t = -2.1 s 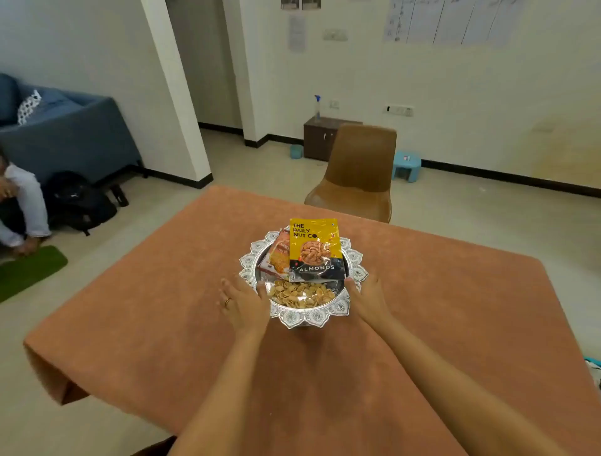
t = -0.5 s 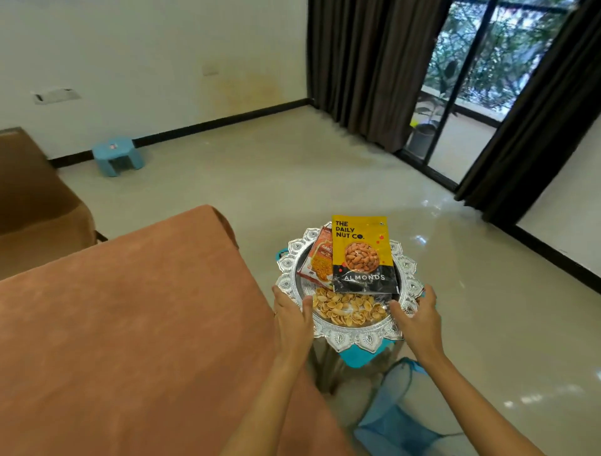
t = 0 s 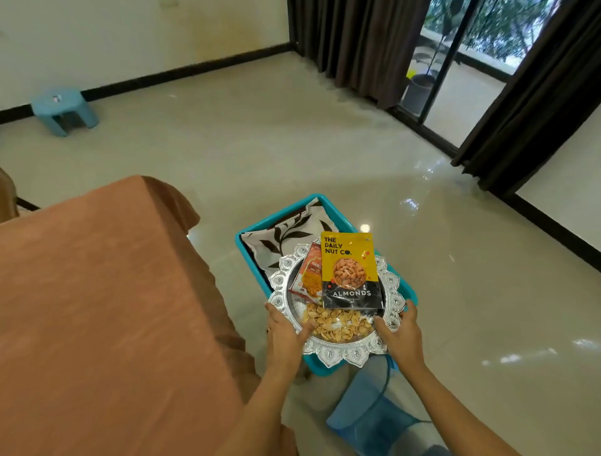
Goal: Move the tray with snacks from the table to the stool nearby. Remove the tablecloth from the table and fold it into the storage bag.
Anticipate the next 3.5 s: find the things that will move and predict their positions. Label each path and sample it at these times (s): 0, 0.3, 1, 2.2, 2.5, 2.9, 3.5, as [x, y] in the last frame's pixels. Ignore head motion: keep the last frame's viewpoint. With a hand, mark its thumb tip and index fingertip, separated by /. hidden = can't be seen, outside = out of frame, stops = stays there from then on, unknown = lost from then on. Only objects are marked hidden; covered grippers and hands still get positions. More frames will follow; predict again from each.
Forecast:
silver tray with snack packets: [337, 301] [335, 304] [318, 285] stops
orange-brown tablecloth: [113, 324] [113, 324] [113, 324] outside outside outside outside
left hand: [314, 318]/[266, 303] [313, 326]/[266, 308] [163, 373]/[130, 349] outside outside outside outside
right hand: [376, 321]/[402, 302] [367, 323]/[397, 307] [206, 392]/[236, 348] outside outside outside outside

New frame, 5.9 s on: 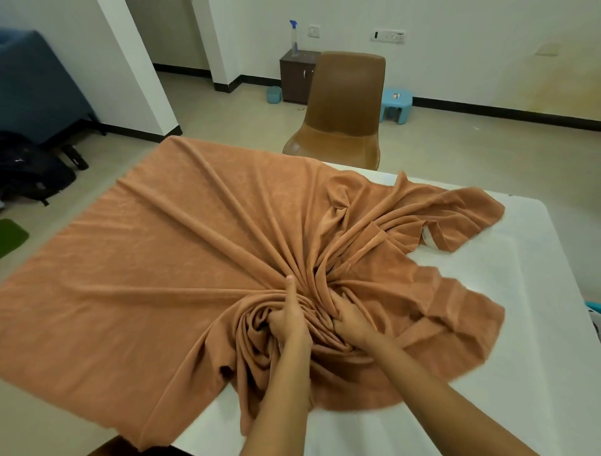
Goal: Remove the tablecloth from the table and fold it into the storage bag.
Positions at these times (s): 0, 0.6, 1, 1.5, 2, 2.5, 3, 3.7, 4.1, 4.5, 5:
orange-brown tablecloth: [282, 287] [284, 282] [286, 282] [279, 275] [278, 266] [276, 271] [303, 267] [337, 292] [343, 302] [334, 302] [337, 294]
left hand: [249, 283]/[251, 312] [311, 298]/[300, 287] [316, 293]/[321, 271] [326, 299]/[333, 300] [311, 287]/[325, 259] [337, 248]/[306, 280] [359, 296]/[327, 265] [328, 347]/[363, 322] [320, 314]/[348, 292] [296, 312]/[272, 310] [354, 296]/[287, 267]
right hand: [321, 315]/[315, 288] [346, 324]/[347, 310] [384, 259]/[420, 262] [335, 258]/[349, 242] [340, 261]/[361, 245] [341, 290]/[343, 270] [383, 300]/[390, 295] [396, 270]/[418, 258] [360, 305]/[365, 281] [356, 307]/[373, 280] [369, 306]/[362, 297]

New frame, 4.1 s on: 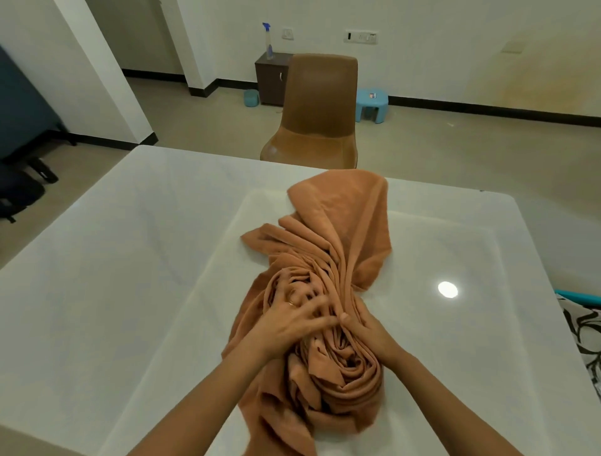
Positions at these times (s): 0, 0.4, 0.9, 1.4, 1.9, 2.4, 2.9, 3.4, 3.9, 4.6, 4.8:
orange-brown tablecloth: [319, 310] [310, 311] [313, 301] [322, 313] [316, 322] [312, 321] [309, 337] [347, 356] outside outside outside
left hand: [297, 324]/[323, 300] [273, 324]/[248, 323] [330, 304]/[262, 278] [322, 325]/[303, 268] [307, 333]/[332, 289] [283, 321]/[229, 312] [301, 298]/[258, 347] [344, 321]/[298, 307] [560, 375]/[522, 352] outside outside
right hand: [336, 313]/[342, 287] [332, 315]/[349, 286] [345, 313]/[338, 303] [391, 254]/[390, 255] [350, 287]/[348, 259] [349, 304]/[337, 273] [331, 302]/[345, 322] [360, 322]/[369, 286] outside outside outside

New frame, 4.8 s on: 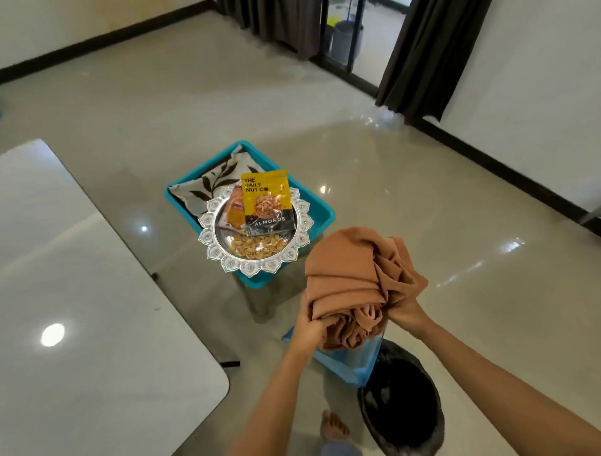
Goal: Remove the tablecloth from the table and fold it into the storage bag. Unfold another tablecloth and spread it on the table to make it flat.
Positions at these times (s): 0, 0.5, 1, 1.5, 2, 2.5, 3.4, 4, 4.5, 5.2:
orange-brown tablecloth: [357, 285] [342, 310] [325, 329] [307, 333] hidden hidden hidden hidden hidden hidden
leaf-patterned tablecloth with brown border: [211, 183] [211, 183] [211, 183] [211, 183] [211, 183] [229, 186] [204, 160] outside outside outside
left hand: [336, 322]/[319, 290] [328, 351]/[317, 319] [312, 341]/[306, 324] [260, 273]/[259, 262] [192, 200]/[191, 196] [165, 193]/[164, 192] [144, 179]/[148, 182] outside outside outside
right hand: [371, 315]/[376, 283] [364, 331]/[365, 305] [344, 328]/[344, 311] [279, 268]/[277, 258] [202, 186]/[202, 183] [176, 207]/[188, 204] [183, 134]/[180, 133] outside outside outside

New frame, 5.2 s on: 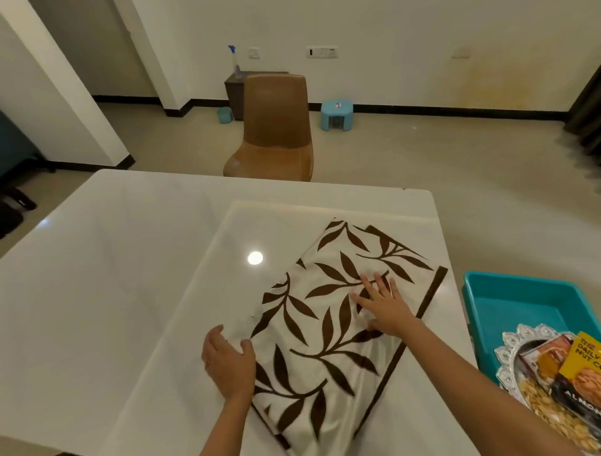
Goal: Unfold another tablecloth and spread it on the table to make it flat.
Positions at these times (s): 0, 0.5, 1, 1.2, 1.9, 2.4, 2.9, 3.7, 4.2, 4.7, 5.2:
leaf-patterned tablecloth with brown border: [333, 329] [346, 308] [351, 294] [334, 287] [297, 294] [284, 290] [272, 299] [258, 328] [248, 332] [243, 326] [261, 319]
left hand: [248, 342]/[226, 330] [282, 319]/[271, 325] [288, 307]/[287, 313] [264, 293]/[263, 298] [253, 307]/[245, 290] [261, 331]/[250, 296] [286, 332]/[273, 301] [281, 316]/[275, 315] [280, 319]/[269, 293] [281, 309]/[272, 302] [291, 312]/[274, 290]
right hand: [362, 313]/[350, 282] [338, 325]/[348, 286] [302, 383]/[328, 326] [356, 378]/[367, 335] [356, 380]/[384, 349] [372, 352]/[369, 333] [377, 340]/[387, 332] [343, 346]/[357, 346] [330, 321]/[331, 336] [347, 313]/[320, 335] [364, 326]/[383, 311]

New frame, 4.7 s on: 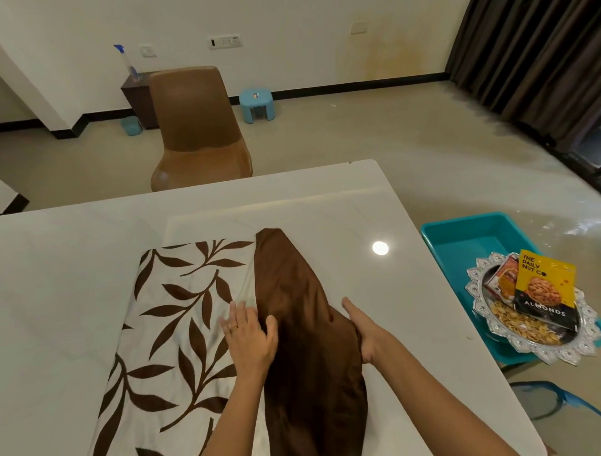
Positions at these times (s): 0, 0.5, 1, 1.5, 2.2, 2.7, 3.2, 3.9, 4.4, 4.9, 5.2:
leaf-patterned tablecloth with brown border: [235, 348] [251, 332] [257, 324] [259, 322] [252, 335] [254, 338] [256, 333] [255, 329] [258, 331] [265, 330] [266, 331]
left hand: [273, 316]/[258, 311] [283, 315]/[256, 298] [304, 298]/[278, 274] [294, 331]/[272, 300] [291, 344]/[269, 320] [290, 323]/[286, 323] [295, 328]/[279, 304] [319, 307]/[323, 315] [276, 308]/[286, 309] [170, 357]/[151, 367] [251, 321]/[234, 298]
right hand: [341, 297]/[320, 328] [359, 304]/[372, 283] [327, 320]/[343, 292] [379, 326]/[398, 309] [377, 317]/[382, 317] [327, 330]/[338, 320] [382, 321]/[377, 314] [355, 309]/[350, 316] [321, 296]/[332, 298] [362, 319]/[384, 307] [320, 306]/[324, 285]

